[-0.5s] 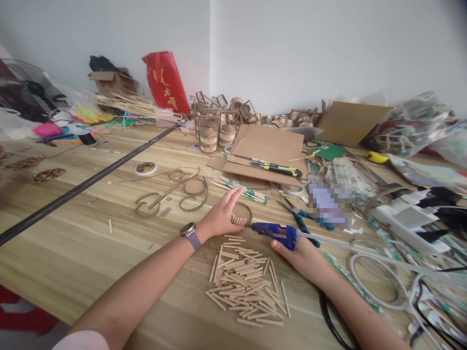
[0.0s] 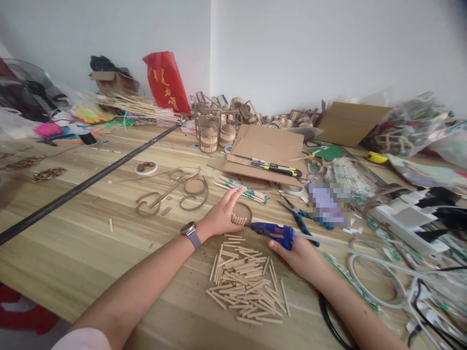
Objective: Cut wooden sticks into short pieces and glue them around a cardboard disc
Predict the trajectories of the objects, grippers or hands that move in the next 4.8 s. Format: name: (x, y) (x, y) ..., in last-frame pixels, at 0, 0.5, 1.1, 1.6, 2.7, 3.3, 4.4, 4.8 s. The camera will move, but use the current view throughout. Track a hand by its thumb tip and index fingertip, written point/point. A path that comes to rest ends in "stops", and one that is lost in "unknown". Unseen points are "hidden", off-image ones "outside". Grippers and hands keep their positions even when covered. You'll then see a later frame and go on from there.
blue hot glue gun: (278, 233) (278, 233) (278, 234) (293, 220) (289, 221) stops
right hand: (268, 239)/(265, 240) (268, 239)/(266, 242) (267, 239)/(263, 237) (282, 221)/(279, 235) (256, 231)/(251, 233) (252, 225)/(248, 228) (249, 224)/(244, 224) (292, 220)/(302, 236)

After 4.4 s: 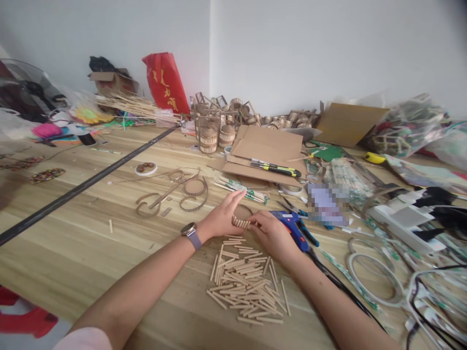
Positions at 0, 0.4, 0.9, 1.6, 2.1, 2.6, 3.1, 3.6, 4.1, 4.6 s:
blue hot glue gun: (290, 223) (288, 222) (294, 208) (287, 227) (282, 231) (280, 232) (279, 232) (280, 231) (287, 222) (282, 221)
right hand: (249, 224)/(244, 225) (292, 220)/(302, 236) (292, 221)/(296, 228) (274, 237)/(274, 239) (272, 239)/(267, 231) (270, 239)/(265, 233) (270, 239)/(264, 233) (270, 239)/(265, 234) (278, 223)/(276, 236) (270, 236)/(269, 241)

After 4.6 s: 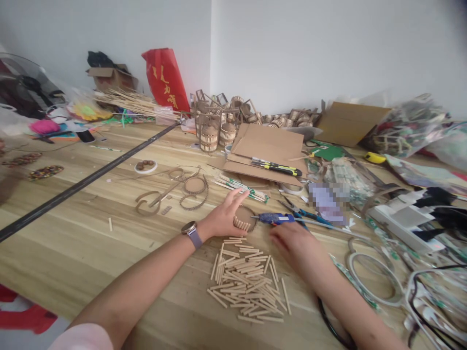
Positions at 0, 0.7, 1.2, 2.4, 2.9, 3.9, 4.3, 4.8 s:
blue hot glue gun: (283, 220) (283, 220) (283, 220) (283, 220) (280, 220) (292, 221) (288, 226) (282, 230)
short wooden stick: hidden (243, 239) (253, 229) (249, 228) hidden hidden hidden hidden
right hand: (271, 235)/(270, 240) (251, 247)/(248, 255) (258, 230)/(256, 232) (254, 228)/(252, 230) (270, 217)/(271, 220) (281, 233)/(288, 240) (276, 232)/(279, 246) (272, 235)/(270, 236)

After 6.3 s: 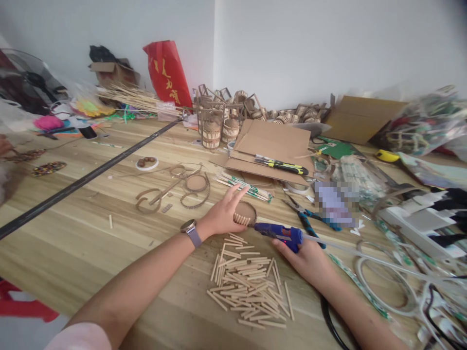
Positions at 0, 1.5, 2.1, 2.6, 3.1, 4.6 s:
blue hot glue gun: (285, 235) (291, 224) stops
cardboard disc rimmed with sticks: (244, 215) (246, 219) (245, 219) (246, 219) (246, 220) (250, 243)
left hand: (244, 229)/(249, 186) (249, 237)/(251, 189) (247, 236)/(253, 190) (248, 235)/(253, 190) (247, 238)/(252, 190) (250, 270)/(254, 213)
right hand: (274, 238)/(275, 242) (256, 245)/(244, 243) (258, 231)/(253, 235) (255, 229)/(251, 232) (270, 232)/(265, 234) (292, 232)/(293, 231)

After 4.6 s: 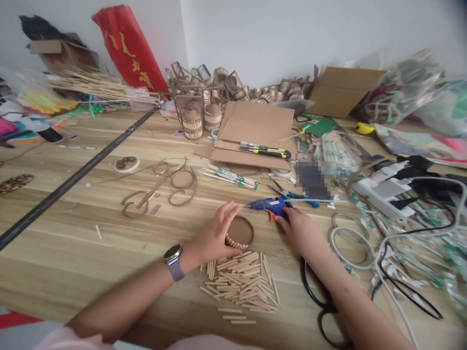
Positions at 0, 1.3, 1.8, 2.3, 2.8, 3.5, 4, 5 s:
blue hot glue gun: (275, 207) (283, 249) (279, 254) (277, 255) (277, 255) (293, 234) (284, 222) (279, 224)
left hand: (241, 255)/(239, 205) (237, 241)/(237, 201) (237, 241)/(237, 200) (236, 241)/(237, 200) (236, 241)/(236, 200) (237, 241)/(237, 200) (237, 242)/(237, 201) (239, 244)/(236, 200)
right hand: (277, 215)/(278, 213) (272, 257)/(279, 259) (268, 259)/(276, 263) (268, 260)/(279, 265) (268, 259)/(279, 265) (281, 235)/(282, 244) (291, 228)/(292, 224) (253, 248)/(243, 248)

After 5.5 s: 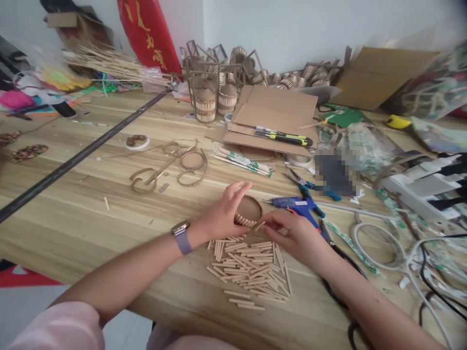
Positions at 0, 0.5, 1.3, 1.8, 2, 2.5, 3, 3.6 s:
blue hot glue gun: (300, 208) (300, 208) (300, 208) (300, 208) (300, 208) (300, 208) (304, 208) (310, 218)
left hand: (249, 228)/(252, 182) (249, 228)/(252, 182) (251, 237)/(254, 183) (246, 224)/(252, 182) (249, 230)/(251, 181) (250, 231)/(251, 180) (248, 223)/(251, 180) (246, 220)/(249, 179)
right hand: (265, 226)/(260, 230) (260, 226)/(256, 228) (260, 225)/(256, 228) (299, 196)/(291, 192) (344, 180)/(332, 184) (319, 199)/(324, 213) (299, 214)/(308, 222) (293, 227)/(292, 233)

